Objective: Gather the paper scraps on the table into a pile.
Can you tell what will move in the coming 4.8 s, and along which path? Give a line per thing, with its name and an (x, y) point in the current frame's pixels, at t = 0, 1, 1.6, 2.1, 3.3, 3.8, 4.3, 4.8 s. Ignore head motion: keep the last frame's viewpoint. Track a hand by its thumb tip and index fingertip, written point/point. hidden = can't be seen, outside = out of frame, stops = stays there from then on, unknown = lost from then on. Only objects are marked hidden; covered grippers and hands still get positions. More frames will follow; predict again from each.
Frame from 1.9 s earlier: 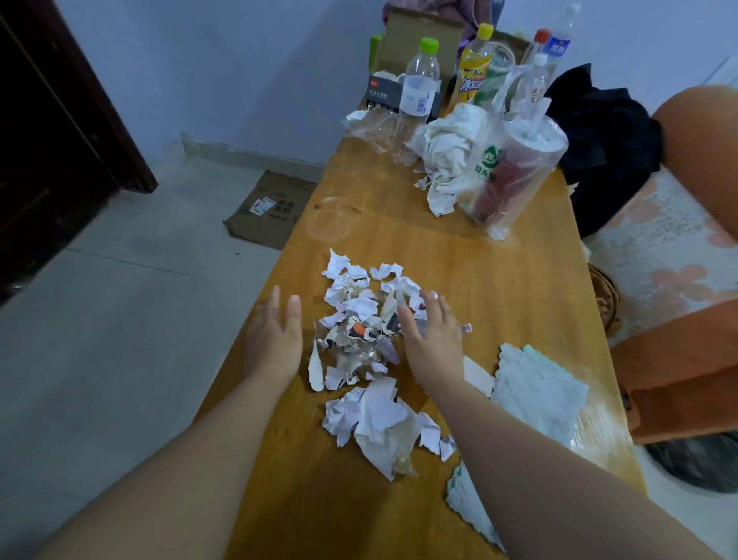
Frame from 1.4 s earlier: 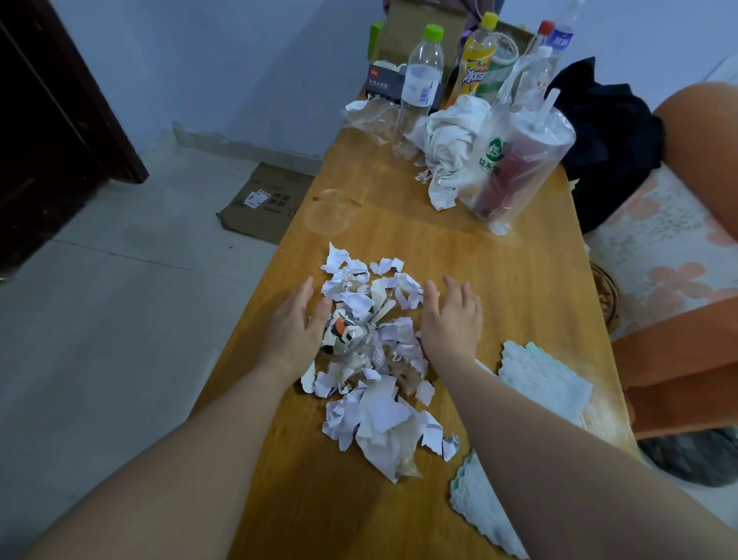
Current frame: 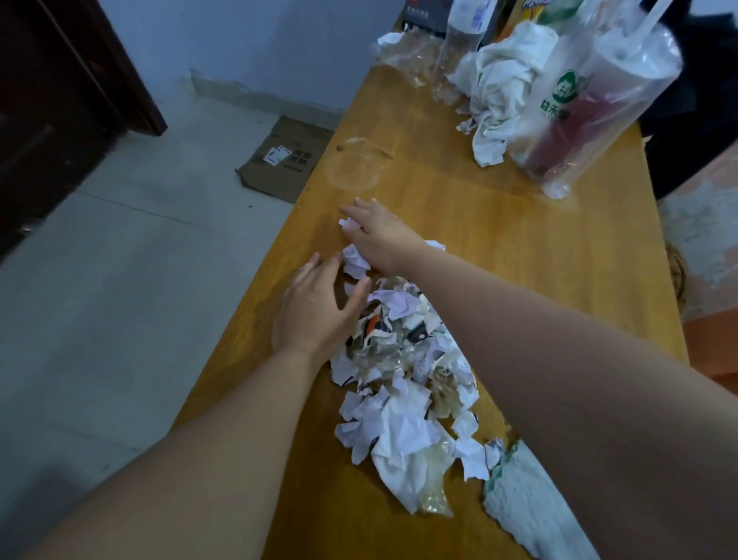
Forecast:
pile of torn paper scraps: (401, 358) (407, 371) (405, 376) (404, 375) (413, 396) (420, 342) (423, 338) (425, 338)
pale green cleaning cloth: (530, 502) (530, 502) (530, 502) (530, 502) (530, 502) (530, 502) (530, 502) (579, 415)
left hand: (363, 275)/(342, 246) (365, 276)/(349, 250) (352, 268)/(345, 255) (361, 274)/(351, 249) (371, 269)/(365, 269) (365, 279)/(366, 269) (365, 279)/(361, 260) (365, 278)/(359, 260)
right hand: (344, 222)/(340, 207) (417, 220)/(393, 235) (385, 240)/(386, 263) (432, 247)/(423, 237) (466, 465)/(529, 410) (361, 397)/(454, 360) (456, 361)/(511, 333) (600, 418)/(598, 384)

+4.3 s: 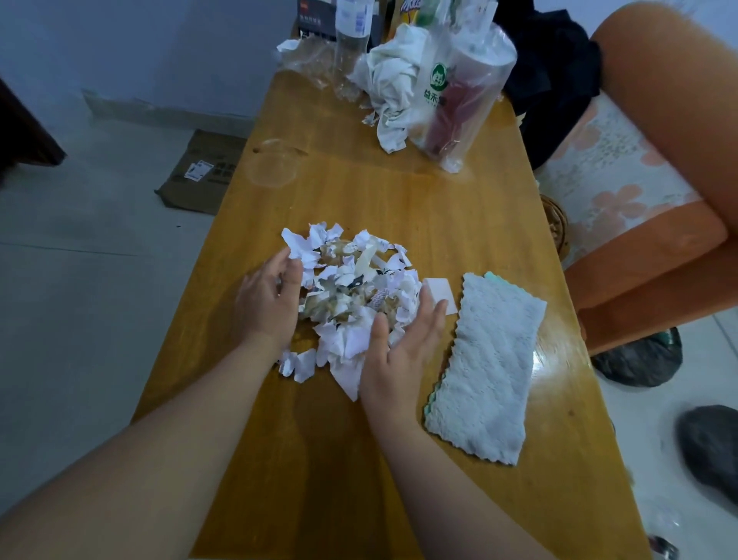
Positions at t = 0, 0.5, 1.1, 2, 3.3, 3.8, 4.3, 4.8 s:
pile of torn paper scraps: (352, 300) (359, 303) (357, 304) (399, 319) (421, 346) (425, 348) (491, 394) (489, 385)
pale green cleaning cloth: (487, 365) (489, 339) (427, 220) (323, 184) stops
left hand: (292, 258)/(289, 246) (292, 258)/(287, 246) (269, 236)/(267, 234) (374, 238)/(375, 230) (433, 242)/(422, 239) (423, 246)/(413, 243) (488, 269)/(482, 266) (390, 269)/(386, 258)
right hand: (379, 311)/(419, 280) (504, 338)/(501, 314) (474, 210)/(453, 179) (409, 188)/(403, 173) (481, 255)/(480, 242) (466, 267)/(453, 256) (498, 293)/(486, 280) (438, 275)/(424, 264)

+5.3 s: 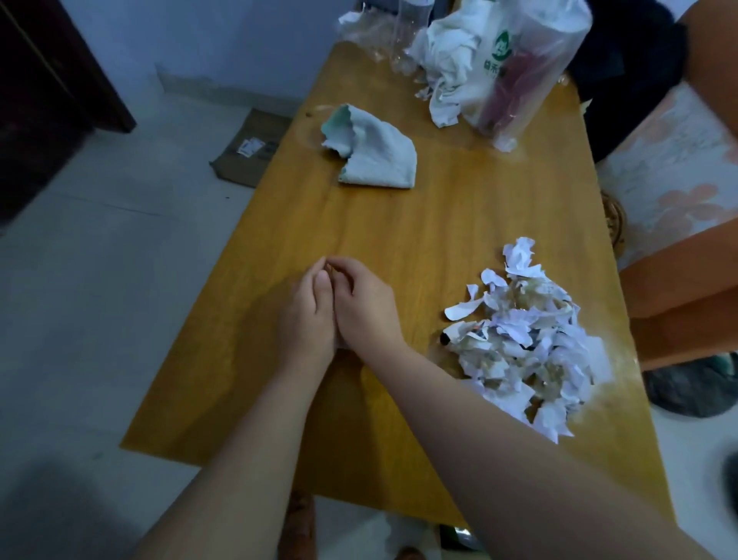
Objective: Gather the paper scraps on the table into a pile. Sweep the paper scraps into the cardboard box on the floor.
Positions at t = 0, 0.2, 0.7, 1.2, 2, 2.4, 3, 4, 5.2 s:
pile of torn paper scraps: (525, 341) (525, 341) (571, 323) (568, 341) (550, 311) (537, 315) (553, 331) (524, 314) (524, 314)
green and silver foil tea pouch: hidden hidden hidden hidden hidden hidden hidden outside (495, 535)
left hand: (317, 272)/(322, 258) (356, 296)/(358, 276) (481, 323)/(475, 295) (534, 310)/(509, 277) (528, 217)/(513, 202) (568, 209)/(550, 229) (615, 238)/(618, 240) (730, 522)/(732, 527) (480, 523)/(476, 520)
right hand: (336, 265)/(325, 255) (370, 286)/(354, 278) (515, 310)/(492, 297) (580, 387)/(587, 355) (622, 331)/(656, 308) (612, 331)/(633, 309) (611, 331)/(632, 310) outside/(729, 539) (499, 549)/(503, 536)

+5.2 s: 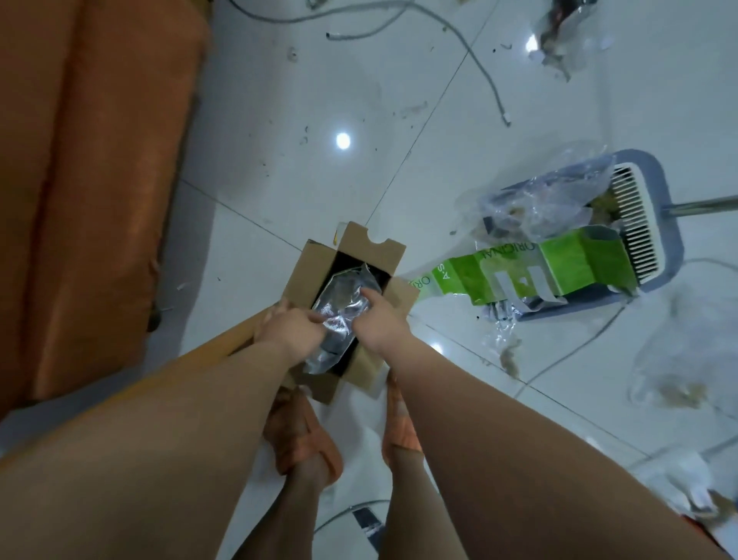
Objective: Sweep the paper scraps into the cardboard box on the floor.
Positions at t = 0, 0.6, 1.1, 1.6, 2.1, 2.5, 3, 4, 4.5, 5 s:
pile of torn paper scraps: (144, 360) (144, 360) (144, 360) (144, 360) (144, 360) (144, 360) outside outside outside outside
small open cardboard box: (344, 312) (353, 309) (440, 213) hidden hidden hidden hidden hidden hidden hidden
green and silver foil tea pouch: (340, 314) (349, 316) (440, 194) hidden hidden hidden hidden hidden hidden hidden
left hand: (320, 327)/(325, 318) (335, 333)/(332, 335) (363, 279)/(371, 266) unknown
right hand: (357, 321)/(359, 288) (369, 308)/(369, 286) (450, 171)/(543, 97) unknown

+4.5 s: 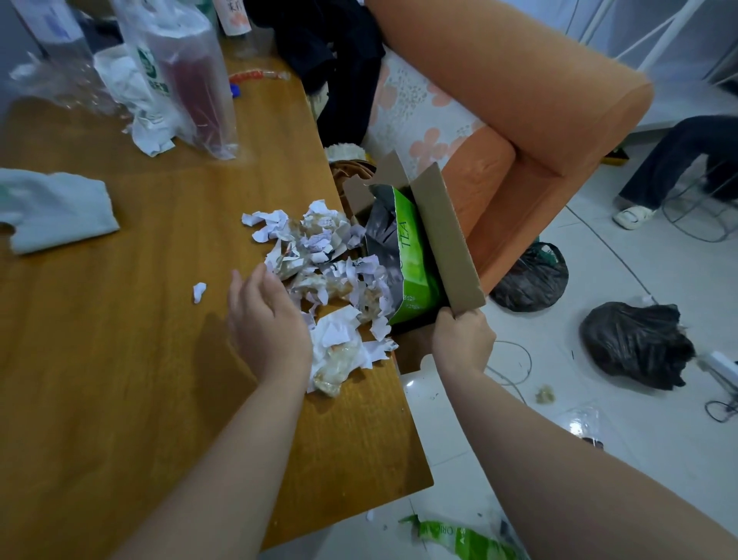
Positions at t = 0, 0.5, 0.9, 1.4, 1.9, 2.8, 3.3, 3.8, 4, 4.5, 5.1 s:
pile of torn paper scraps: (329, 289) (326, 283) (318, 263) (314, 257) (310, 255) (307, 245) (312, 244) (308, 242) (305, 240) (300, 234) (295, 232)
left hand: (260, 276)/(259, 262) (412, 381)/(334, 319) (390, 329)/(357, 268) (374, 303)/(386, 246) (403, 286)/(408, 273) (353, 275)/(305, 256) (371, 305)/(342, 255) (368, 303)/(333, 245) (362, 293)/(320, 236) (388, 273)/(384, 236) (368, 246)/(361, 219)
right hand: (453, 309)/(457, 317) (458, 316)/(462, 324) (463, 322)/(466, 330) (459, 320)/(461, 330) (459, 318)/(461, 329) (450, 312)/(459, 320) (449, 314)/(451, 329) (441, 307)/(446, 321) (437, 306)/(440, 317) (435, 306)/(441, 317) (433, 300)/(439, 305)

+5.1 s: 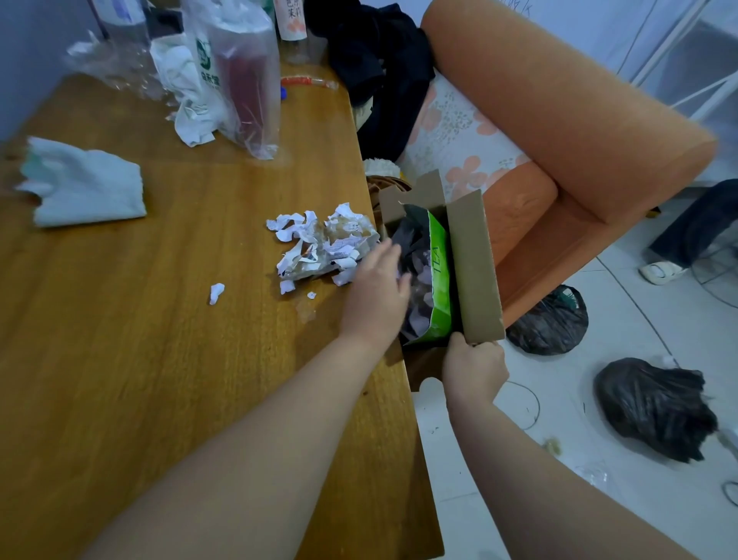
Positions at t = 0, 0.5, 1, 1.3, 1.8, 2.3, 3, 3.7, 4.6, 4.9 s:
pile of torn paper scraps: (325, 245) (329, 246) (344, 237) (341, 249) (333, 256) (323, 279) (298, 273) (311, 296) (318, 325) (318, 323)
small open cardboard box: (439, 277) (436, 269) (437, 269) (435, 267) (432, 265) (440, 276) (448, 281) (440, 269) (442, 284) (446, 310)
green and silver foil tea pouch: (424, 275) (417, 272) (418, 270) (417, 267) (415, 267) (422, 277) (431, 282) (423, 270) (423, 286) (427, 311)
left hand: (401, 271)/(397, 241) (270, 241)/(232, 234) (391, 256)/(342, 202) (397, 227)/(381, 203) (377, 251)/(365, 237) (380, 251)/(371, 246) (401, 281)/(350, 297) (322, 210)/(319, 202) (321, 236)/(332, 263) (249, 222)/(274, 235)
right hand: (460, 338)/(465, 343) (456, 333)/(463, 342) (464, 328)/(472, 335) (461, 326)/(465, 336) (458, 322)/(463, 334) (468, 338)/(473, 348) (481, 341)/(490, 349) (466, 331)/(469, 343) (466, 349)/(473, 362) (476, 379)/(486, 389)

